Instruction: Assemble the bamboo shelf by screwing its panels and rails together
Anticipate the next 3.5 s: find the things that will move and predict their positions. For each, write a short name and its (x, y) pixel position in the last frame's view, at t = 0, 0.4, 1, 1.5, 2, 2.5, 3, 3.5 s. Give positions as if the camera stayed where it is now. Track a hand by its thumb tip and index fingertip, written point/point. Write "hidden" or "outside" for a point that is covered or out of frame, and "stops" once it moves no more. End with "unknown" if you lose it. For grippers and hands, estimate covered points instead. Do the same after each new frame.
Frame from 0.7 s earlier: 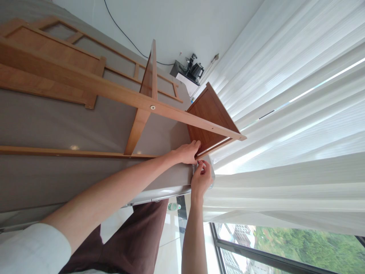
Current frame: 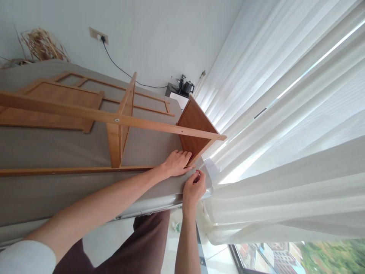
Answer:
partly assembled bamboo shelf frame: (117, 120) (115, 122) (115, 122) (115, 122) (131, 127) (148, 127) (148, 126) (143, 123)
small metal hex key: (196, 174) (192, 172) hidden hidden (149, 156) (158, 151) (161, 154) (195, 165)
left hand: (190, 167)/(188, 159) (178, 177)/(176, 179) outside outside outside outside/(4, 164) outside/(3, 159) (9, 170)/(7, 162)
right hand: (198, 172)/(197, 170) (193, 171)/(193, 170) (184, 185)/(185, 185) (155, 175)/(162, 171) (148, 160)/(150, 157) (159, 153)/(158, 153) (162, 158)/(162, 154) (197, 165)/(197, 164)

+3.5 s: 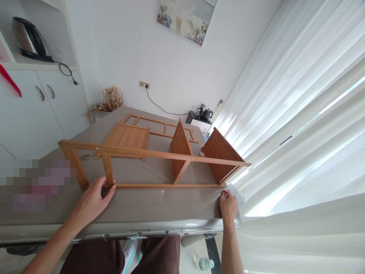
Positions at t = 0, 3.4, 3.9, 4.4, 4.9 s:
bamboo shelf panel: (128, 140) hidden hidden (150, 85) (145, 78)
right hand: (225, 193)/(224, 191) (225, 187)/(223, 190) (243, 159)/(233, 159) (177, 84)/(174, 101) (164, 81)/(161, 87)

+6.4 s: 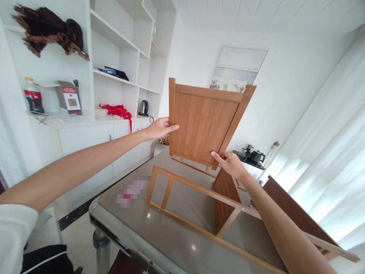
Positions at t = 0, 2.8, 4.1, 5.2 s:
bamboo shelf panel: (202, 124) hidden (192, 158) (197, 153)
small metal hex key: hidden hidden (244, 213) (251, 211)
right hand: (213, 154)/(223, 164) (231, 158)/(231, 159) (232, 188)/(228, 183) (237, 184)/(238, 169)

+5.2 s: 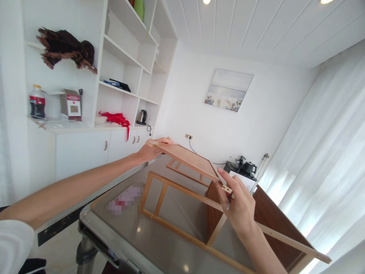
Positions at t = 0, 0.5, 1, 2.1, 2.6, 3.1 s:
bamboo shelf panel: (188, 158) (195, 161) (197, 172) (210, 136) (204, 164) (192, 168)
small metal hex key: (229, 205) (243, 232) (258, 230) hidden hidden hidden
left hand: (168, 147)/(171, 145) (173, 150)/(176, 145) (168, 156)/(173, 151) (189, 107)/(183, 114) (186, 141)/(186, 143) (184, 147)/(182, 149)
right hand: (220, 184)/(220, 171) (233, 204)/(233, 200) (243, 202)/(246, 197) (239, 160)/(231, 161) (233, 166)/(230, 174) (222, 170)/(220, 187)

